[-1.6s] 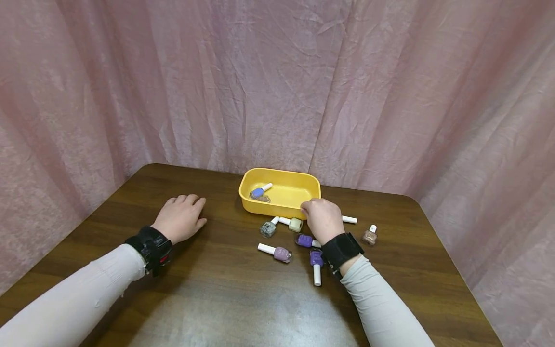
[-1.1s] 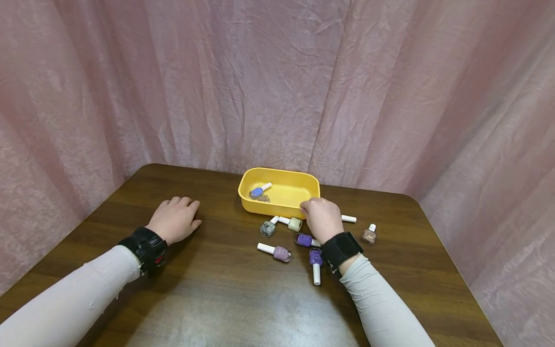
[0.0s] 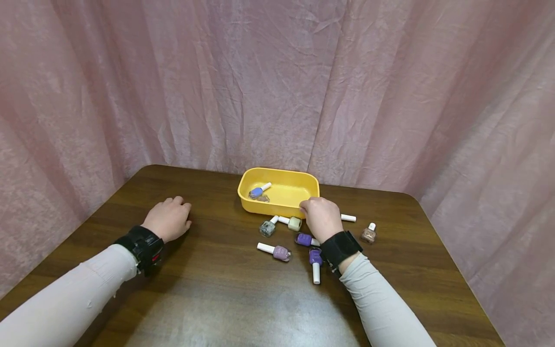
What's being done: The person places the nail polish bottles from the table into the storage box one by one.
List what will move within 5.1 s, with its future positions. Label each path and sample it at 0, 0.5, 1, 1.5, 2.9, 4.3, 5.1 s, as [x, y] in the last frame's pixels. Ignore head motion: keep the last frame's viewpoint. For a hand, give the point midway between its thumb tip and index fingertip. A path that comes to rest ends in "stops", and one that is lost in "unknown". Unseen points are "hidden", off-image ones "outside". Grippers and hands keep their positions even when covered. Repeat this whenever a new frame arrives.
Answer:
black nail polish bottle: hidden hidden hidden [186, 220] [201, 210] [233, 196] [256, 184]
left hand: [187, 216] [183, 218] [182, 218] [183, 218] [198, 211] [231, 196] [255, 186]

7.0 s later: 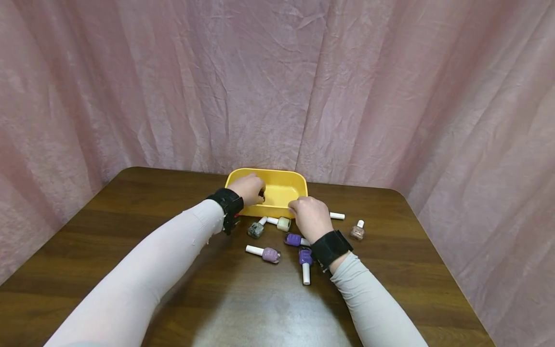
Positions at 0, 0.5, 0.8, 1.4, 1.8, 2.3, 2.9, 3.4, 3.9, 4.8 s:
left hand: [259, 198] [261, 200] [260, 201] [260, 197] [260, 192] [256, 190] [258, 195] [261, 204] [261, 218] [259, 238]

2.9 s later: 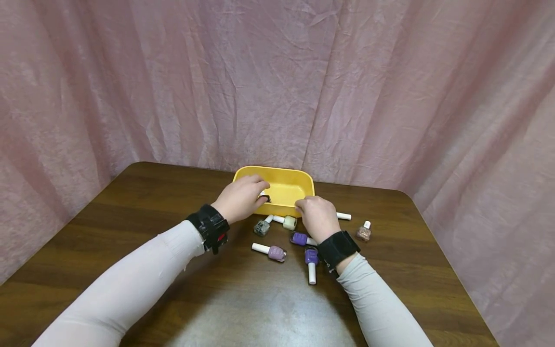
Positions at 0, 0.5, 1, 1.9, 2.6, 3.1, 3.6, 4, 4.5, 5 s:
left hand: [265, 194] [268, 202] [269, 217] [266, 237] [264, 243] [262, 247] [259, 251] [259, 252] [259, 251] [262, 248]

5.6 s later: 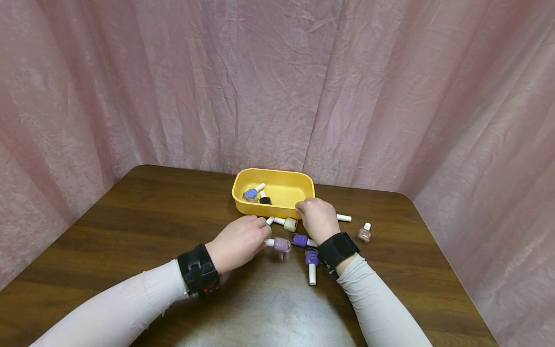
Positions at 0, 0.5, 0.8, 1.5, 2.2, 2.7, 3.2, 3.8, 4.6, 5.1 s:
lilac nail polish bottle: [276, 244] [274, 230] [274, 220] [272, 203] [270, 192] [267, 188] [266, 186] [267, 187] [266, 191] [266, 192]
left hand: [264, 241] [261, 228] [262, 218] [262, 203] [259, 194] [257, 191] [257, 189] [257, 189] [256, 191] [254, 192]

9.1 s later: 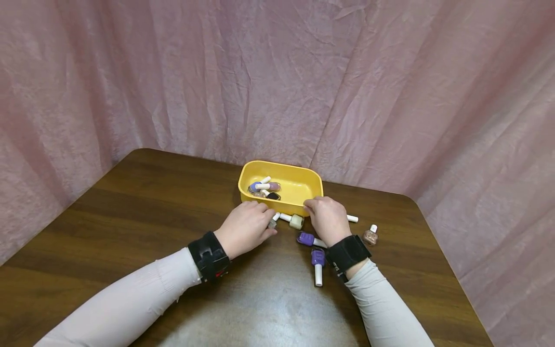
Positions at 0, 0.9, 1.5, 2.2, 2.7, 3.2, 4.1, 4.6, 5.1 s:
gray glitter nail polish bottle: [272, 223] [274, 223] [274, 223] [274, 222] [275, 221] [277, 210] [271, 184] [270, 184] [269, 189]
left hand: [271, 226] [271, 229] [270, 227] [269, 225] [271, 224] [273, 210] [271, 188] [267, 185] [268, 191]

